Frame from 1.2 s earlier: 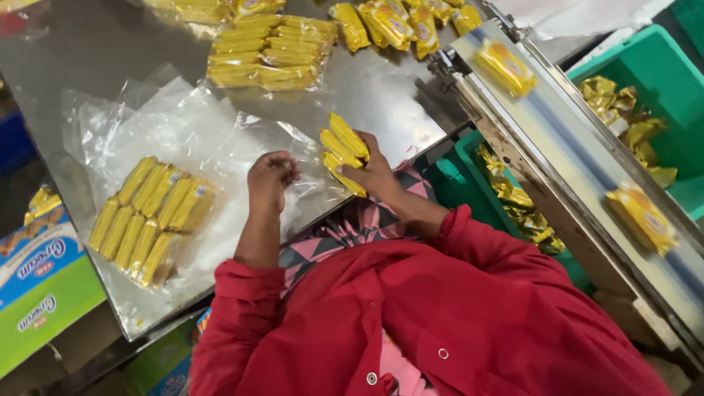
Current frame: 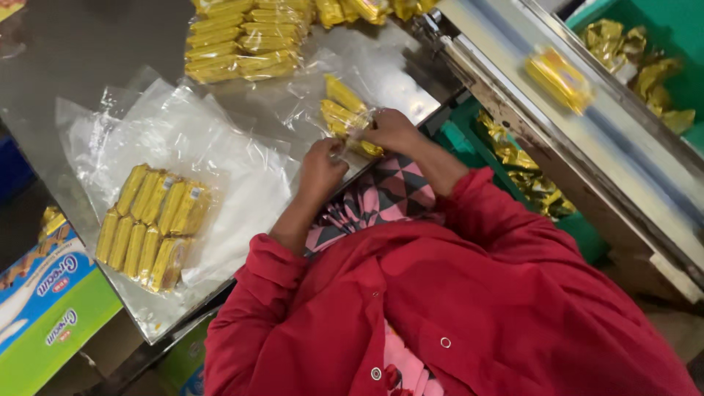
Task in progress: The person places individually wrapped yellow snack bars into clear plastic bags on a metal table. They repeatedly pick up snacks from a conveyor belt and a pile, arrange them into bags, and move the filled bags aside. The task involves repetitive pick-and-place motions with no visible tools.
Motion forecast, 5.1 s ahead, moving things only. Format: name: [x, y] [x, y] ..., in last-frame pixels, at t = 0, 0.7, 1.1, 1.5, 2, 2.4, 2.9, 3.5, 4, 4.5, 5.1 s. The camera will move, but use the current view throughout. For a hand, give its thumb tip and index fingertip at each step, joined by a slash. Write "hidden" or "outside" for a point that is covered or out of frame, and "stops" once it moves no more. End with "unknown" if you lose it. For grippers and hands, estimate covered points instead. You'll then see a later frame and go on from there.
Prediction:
clear plastic bag: [330, 108] [339, 94] [335, 98] [336, 94] [314, 115] [321, 104] [340, 100] [337, 105] [333, 104] [316, 102] [321, 106]
bunch of three yellow snack bars: [347, 112] [345, 96] [345, 96] [345, 96] [313, 96] [317, 83] [332, 82] [332, 82] [332, 82] [302, 84] [301, 85]
pair of yellow snack bars: hidden hidden [514, 36] [365, 153] [301, 133] [294, 117] [307, 111] [307, 111] [307, 111] [293, 121] [301, 120]
bunch of yellow snack bars: hidden hidden hidden hidden hidden hidden [552, 39] [588, 51] [452, 87] [346, 105] [353, 107]
left hand: [341, 162]/[338, 142] [341, 153]/[337, 127] [332, 159]/[339, 149] [333, 156]/[330, 125] [363, 163]/[378, 135] [334, 163]/[339, 135] [339, 154]/[349, 127] [340, 156]/[348, 147] [339, 154]/[342, 132] [354, 170]/[367, 141] [348, 167]/[349, 129]

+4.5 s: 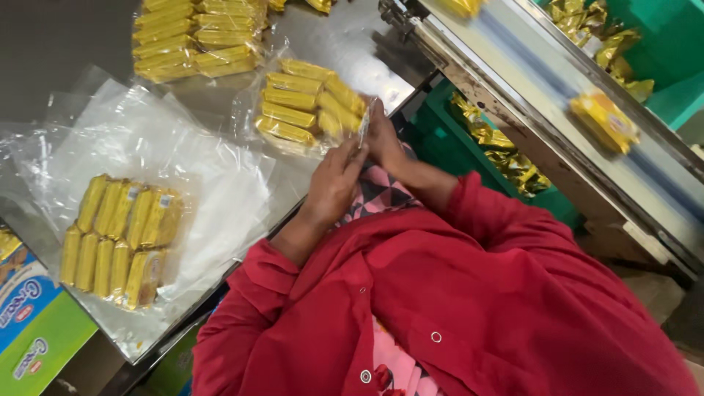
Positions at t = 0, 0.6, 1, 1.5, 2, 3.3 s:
clear plastic bag: [310, 105] [315, 108] [318, 96] [349, 71] [327, 57] hidden
bunch of three yellow snack bars: [295, 85] [293, 85] [299, 59] [326, 36] [303, 22] hidden
pair of yellow snack bars: [286, 123] [293, 122] [299, 106] [324, 81] [300, 68] hidden
bunch of yellow snack bars: [341, 108] [348, 110] [352, 97] [380, 76] [356, 54] hidden
left hand: [350, 176]/[364, 146] [343, 170]/[344, 132] [350, 158]/[354, 123] [374, 128]/[382, 102] [379, 111]/[390, 83] [253, 142]/[250, 131]
right hand: [344, 125]/[357, 92] [499, 84]/[511, 50] [475, 78]/[487, 49] [412, 65]/[416, 42] [389, 79]/[391, 62] [334, 106]/[325, 77]

